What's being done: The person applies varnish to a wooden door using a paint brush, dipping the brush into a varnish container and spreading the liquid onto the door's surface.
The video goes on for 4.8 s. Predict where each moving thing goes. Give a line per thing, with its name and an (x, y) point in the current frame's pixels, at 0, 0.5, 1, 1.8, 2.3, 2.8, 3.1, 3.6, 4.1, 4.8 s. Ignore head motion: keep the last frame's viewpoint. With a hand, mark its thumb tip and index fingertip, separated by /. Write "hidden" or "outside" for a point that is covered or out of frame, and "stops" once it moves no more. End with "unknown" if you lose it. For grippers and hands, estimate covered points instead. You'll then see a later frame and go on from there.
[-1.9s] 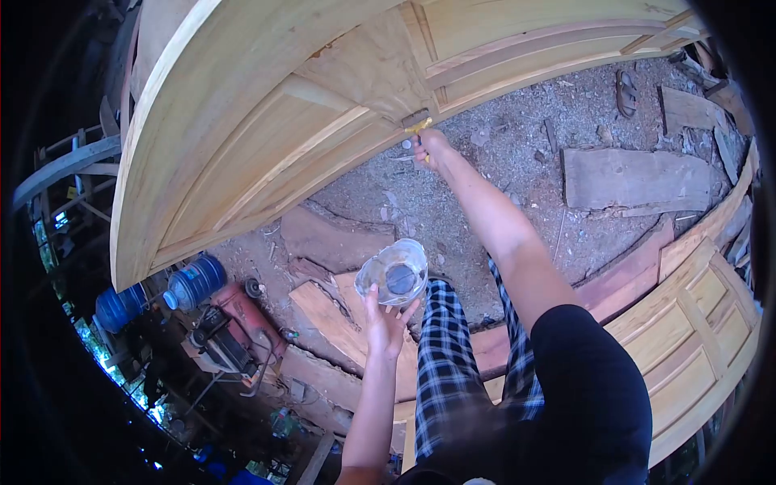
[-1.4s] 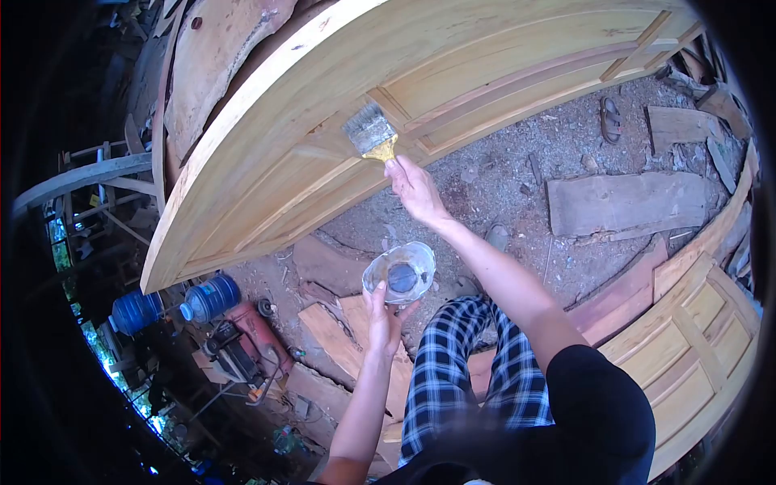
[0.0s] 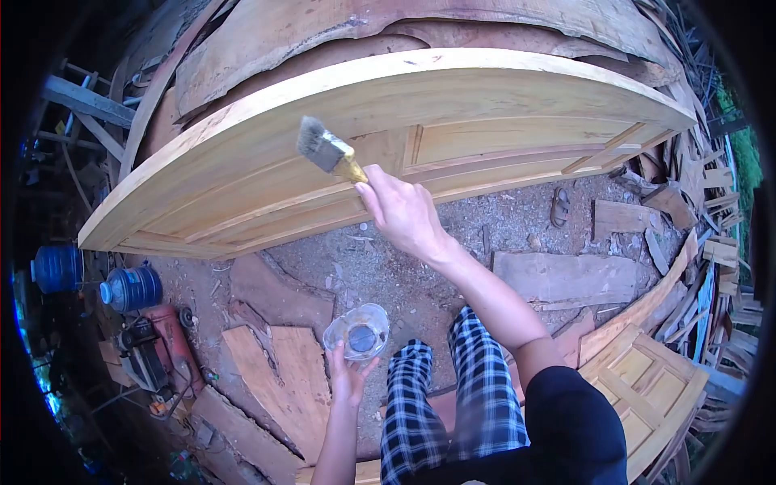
yellow-handled paint brush: (344, 166) (611, 129) (475, 160) (522, 129) (540, 61) (637, 132) (487, 161) (562, 147) (500, 176) (616, 139)
clear plastic varnish container: (358, 333) (454, 284) (482, 277) (479, 259) (476, 232) (481, 245) (475, 265) (460, 264) (497, 236) (588, 225)
left hand: (338, 343)/(342, 336) (441, 289)/(433, 289) (478, 273)/(465, 277) (475, 255)/(456, 259) (464, 229)/(452, 234) (478, 240)/(457, 247) (473, 255)/(454, 263) (451, 257)/(441, 268) (498, 227)/(476, 240) (593, 213)/(573, 227)
right hand: (363, 187)/(374, 182) (618, 144)/(616, 147) (493, 191)/(488, 162) (531, 161)/(531, 127) (568, 74)/(543, 60) (633, 135)/(627, 135) (484, 178)/(492, 165) (573, 163)/(568, 153) (510, 188)/(513, 178) (611, 148)/(622, 143)

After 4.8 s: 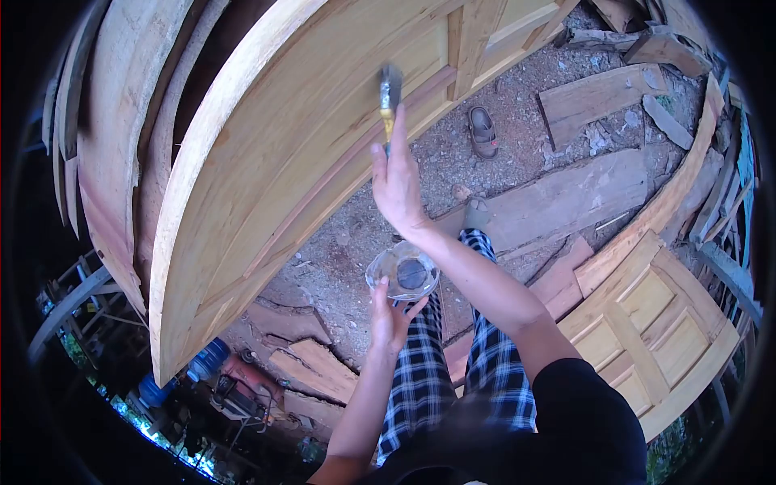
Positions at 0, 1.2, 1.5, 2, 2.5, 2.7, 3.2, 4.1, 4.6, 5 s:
yellow-handled paint brush: (388, 112) (279, 269) (286, 256) (354, 188) (310, 233) (397, 157) (372, 187) (453, 123) (310, 249) (448, 122)
clear plastic varnish container: (404, 273) (349, 342) (351, 336) (362, 330) (363, 321) (382, 300) (384, 298) (377, 300) (367, 302) (392, 272)
left hand: (381, 279)/(392, 272) (335, 354)/(349, 344) (337, 349)/(354, 338) (348, 341)/(365, 332) (348, 333)/(366, 324) (365, 314)/(381, 304) (370, 310)/(385, 303) (361, 310)/(377, 304) (351, 312)/(364, 306) (374, 281)/(385, 275)
right hand: (377, 146)/(409, 105) (285, 285)/(286, 267) (295, 264)/(290, 252) (344, 197)/(357, 186) (323, 237)/(314, 227) (407, 168)/(404, 154) (373, 203)/(376, 187) (446, 136)/(452, 129) (326, 253)/(321, 243) (459, 138)/(455, 120)

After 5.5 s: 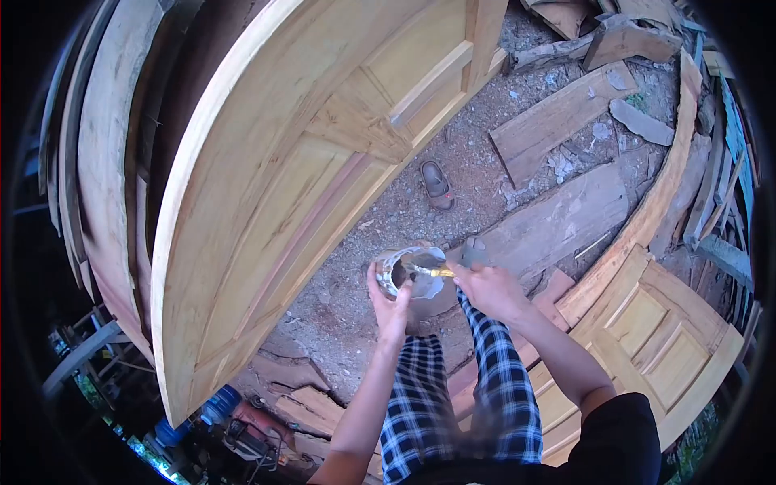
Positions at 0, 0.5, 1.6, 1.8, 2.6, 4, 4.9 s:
yellow-handled paint brush: (439, 273) (431, 164) (416, 20) outside outside (149, 269) outside
clear plastic varnish container: (411, 273) (375, 261) (398, 241) (417, 229) (509, 163) (441, 287) (417, 319)
left hand: (409, 283)/(374, 264) (361, 262)/(352, 258) (378, 245)/(373, 237) (398, 231)/(394, 229) (501, 156)/(481, 169) (425, 302)/(414, 291) (399, 337)/(398, 322)
right hand: (462, 280)/(455, 265) (435, 165)/(429, 171) (457, 44)/(436, 24) outside outside (155, 241)/(168, 224) outside

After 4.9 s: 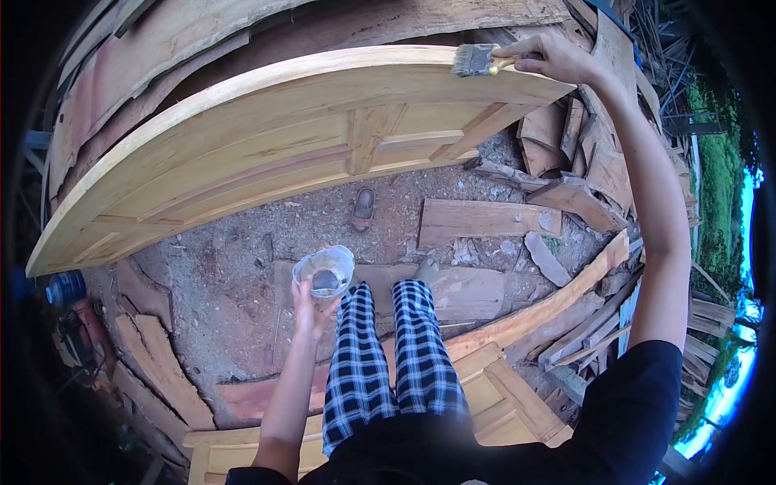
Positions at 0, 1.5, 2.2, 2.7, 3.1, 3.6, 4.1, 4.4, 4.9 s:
yellow-handled paint brush: (496, 61) (451, 162) (476, 149) (483, 155) (466, 156) (367, 170) (421, 164) (386, 179) (418, 169)
clear plastic varnish container: (324, 273) (375, 246) (391, 249) (373, 256) (372, 261) (359, 265) (367, 261) (361, 265) (369, 261)
left hand: (308, 276)/(306, 271) (366, 243)/(361, 249) (385, 244)/(380, 250) (366, 252)/(362, 260) (363, 260)/(361, 267) (352, 263)/(348, 270) (359, 259)/(358, 265) (355, 261)/(352, 269) (362, 258)/(357, 265)
right hand: (519, 66)/(498, 51) (447, 164)/(442, 166) (478, 156)/(474, 160) (484, 160)/(481, 170) (458, 163)/(463, 159) (378, 184)/(376, 174) (409, 172)/(416, 170) (389, 192)/(393, 182) (408, 177)/(415, 175)

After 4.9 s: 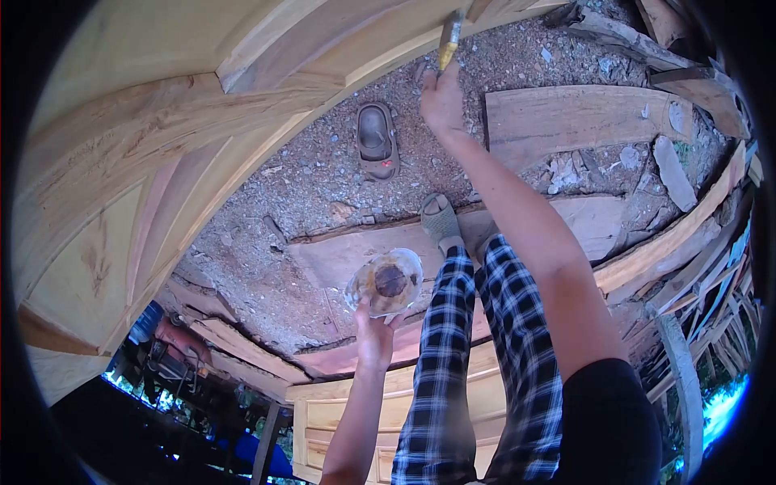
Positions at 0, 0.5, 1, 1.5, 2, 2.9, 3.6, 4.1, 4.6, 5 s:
yellow-handled paint brush: (447, 48) (436, 64) (454, 56) (547, 3) outside hidden outside hidden hidden hidden
clear plastic varnish container: (384, 283) (380, 279) (378, 270) (360, 311) (307, 390) (329, 422) outside hidden (667, 478) outside
left hand: (363, 298)/(369, 284) (362, 293)/(365, 280) (360, 286)/(364, 274) (339, 341)/(336, 315) (281, 429)/(290, 376) (291, 460)/(304, 398) outside/(245, 483) unknown
right hand: (429, 72)/(445, 62) (449, 71)/(454, 66) (436, 70)/(440, 70) (507, 28)/(495, 29) (342, 116)/(445, 46) (672, 11)/outside outside unknown

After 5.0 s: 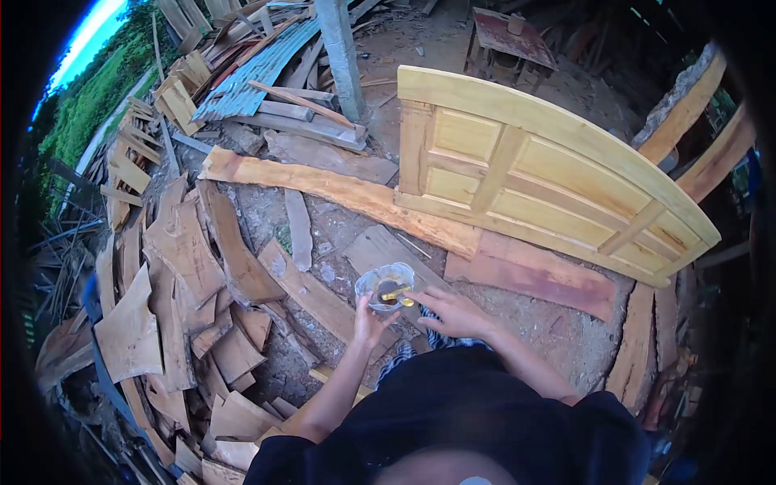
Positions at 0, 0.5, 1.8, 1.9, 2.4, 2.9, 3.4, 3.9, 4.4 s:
yellow-handled paint brush: (395, 295) (440, 305) (623, 286) (629, 287) (679, 316) (696, 324) (698, 304) (707, 290) (717, 281)
clear plastic varnish container: (386, 286) (433, 296) (619, 290) (625, 291) (674, 317) (694, 324) (696, 309) (706, 293) (716, 285)
left hand: (368, 293)/(378, 286) (418, 298)/(424, 291) (627, 275)/(614, 282) (633, 275)/(621, 283) (681, 305)/(671, 314) (700, 316)/(692, 317) (700, 303)/(692, 305) (709, 289)/(702, 289) (721, 281)/(713, 281)
right hand: (424, 318)/(413, 288) (491, 325)/(488, 306) (611, 381)/(611, 374) (616, 379)/(616, 373) (652, 378)/(650, 376) (661, 392)/(659, 390) (696, 354)/(695, 351) (697, 354)/(696, 352) (710, 336)/(709, 334)

